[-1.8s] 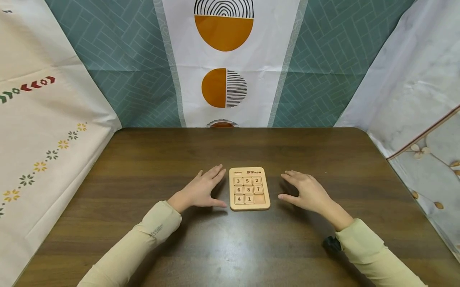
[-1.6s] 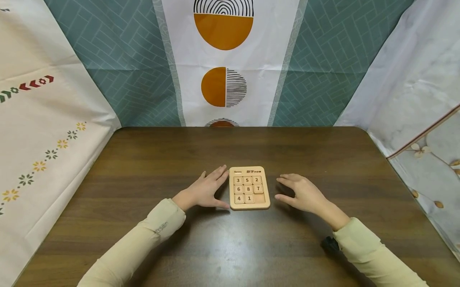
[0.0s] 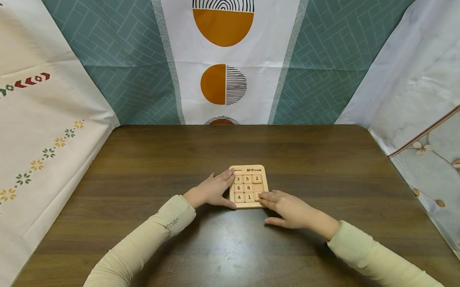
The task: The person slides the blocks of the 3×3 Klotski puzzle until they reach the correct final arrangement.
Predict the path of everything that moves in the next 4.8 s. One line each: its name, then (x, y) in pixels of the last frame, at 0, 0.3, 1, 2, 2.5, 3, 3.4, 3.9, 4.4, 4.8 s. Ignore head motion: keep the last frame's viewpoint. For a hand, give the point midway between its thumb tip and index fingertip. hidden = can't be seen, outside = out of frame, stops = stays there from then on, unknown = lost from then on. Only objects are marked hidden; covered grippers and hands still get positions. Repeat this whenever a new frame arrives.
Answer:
wooden number 2 tile: (257, 179) (257, 179) (257, 179) (259, 188) stops
wooden number 5 tile: (247, 179) (247, 179) (247, 179) (247, 179) (247, 179) (249, 178) (256, 178) stops
right hand: (260, 211) (259, 210) (249, 199) (256, 203) (251, 191) (247, 189) (253, 189) (255, 193) (251, 197) (250, 191)

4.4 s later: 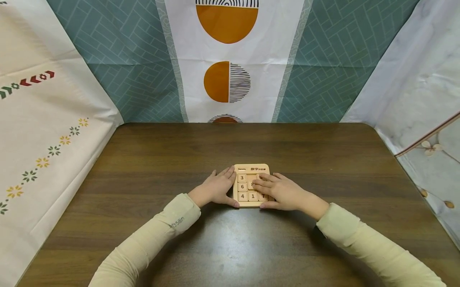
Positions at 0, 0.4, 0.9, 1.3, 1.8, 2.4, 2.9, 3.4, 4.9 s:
wooden number 1 tile: (253, 196) (253, 196) (253, 196) (253, 195) (253, 191) (252, 186) stops
wooden number 4 tile: (243, 196) (243, 196) (243, 196) (243, 196) (243, 196) (243, 196) (253, 196) stops
right hand: (254, 196) (253, 190) (256, 205) (255, 206) unknown

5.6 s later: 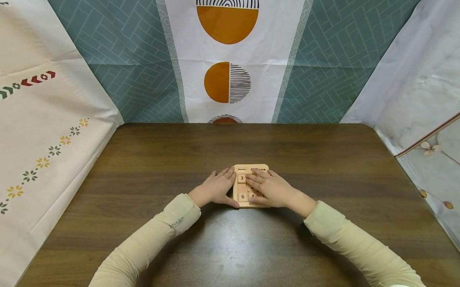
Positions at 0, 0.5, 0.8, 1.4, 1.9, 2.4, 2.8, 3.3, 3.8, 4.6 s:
wooden number 2 tile: (263, 187) (263, 187) (263, 187) (263, 187) (263, 187) (263, 187) (263, 187) (263, 187) (262, 186) (253, 186)
wooden number 8 tile: (252, 178) (252, 178) (252, 178) (251, 178) (244, 178) stops
right hand: (245, 190) (243, 193) (243, 200) (250, 190) (243, 191) (250, 192) (251, 194) (254, 188) (262, 194) (253, 199)

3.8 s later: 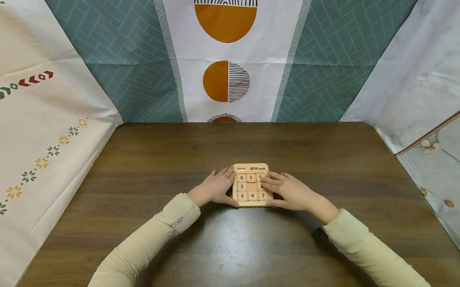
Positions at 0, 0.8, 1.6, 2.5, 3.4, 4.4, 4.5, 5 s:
wooden number 2 tile: (262, 186) (252, 186) stops
wooden number 7 tile: (263, 195) (263, 195) (263, 195) (263, 195) (263, 195) (263, 194) (263, 192) (262, 185)
right hand: (261, 194) (252, 198) (259, 196) (252, 188) (259, 195) (263, 206) (262, 203) (257, 206)

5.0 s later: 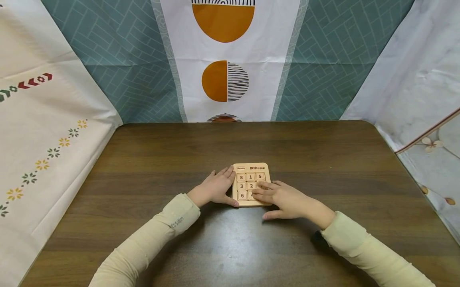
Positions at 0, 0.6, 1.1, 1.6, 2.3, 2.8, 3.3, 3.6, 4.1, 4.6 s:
wooden number 1 tile: (251, 177) (251, 177) (251, 177) (251, 177) (251, 177) (251, 177) (251, 177) (250, 177) (241, 178) (241, 177)
wooden number 2 tile: (252, 186) (252, 186) (252, 195) stops
wooden number 3 tile: (242, 187) (242, 187) (242, 187) (242, 187) (252, 186) stops
right hand: (256, 206) (261, 203) (255, 210) (249, 200) (250, 195) (241, 193) (244, 197) (249, 189) (241, 190) (250, 196)

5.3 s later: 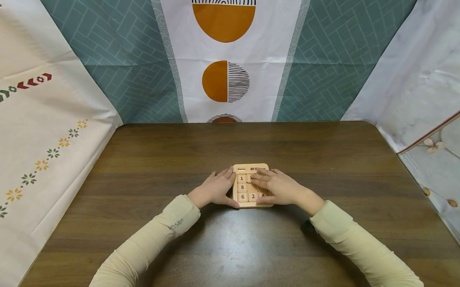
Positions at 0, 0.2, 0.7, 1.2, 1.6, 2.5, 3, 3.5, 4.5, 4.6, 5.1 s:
wooden number 2 tile: (253, 196) (253, 196) (253, 196) (253, 196) (253, 196) (263, 196) (263, 196) (264, 196) (264, 196) (264, 196) (262, 187)
wooden number 4 tile: (263, 195) (263, 195) (263, 195) (264, 195) (262, 187) (262, 186) (262, 186) (262, 187) (252, 187) stops
wooden number 7 tile: hidden (262, 187) (253, 187) (252, 187) (252, 187) (252, 187) (253, 195) stops
right hand: (252, 191) (258, 195) (252, 201) (263, 206) (261, 198) (260, 204) (254, 210) (260, 200) (260, 205) (262, 207) (260, 199)

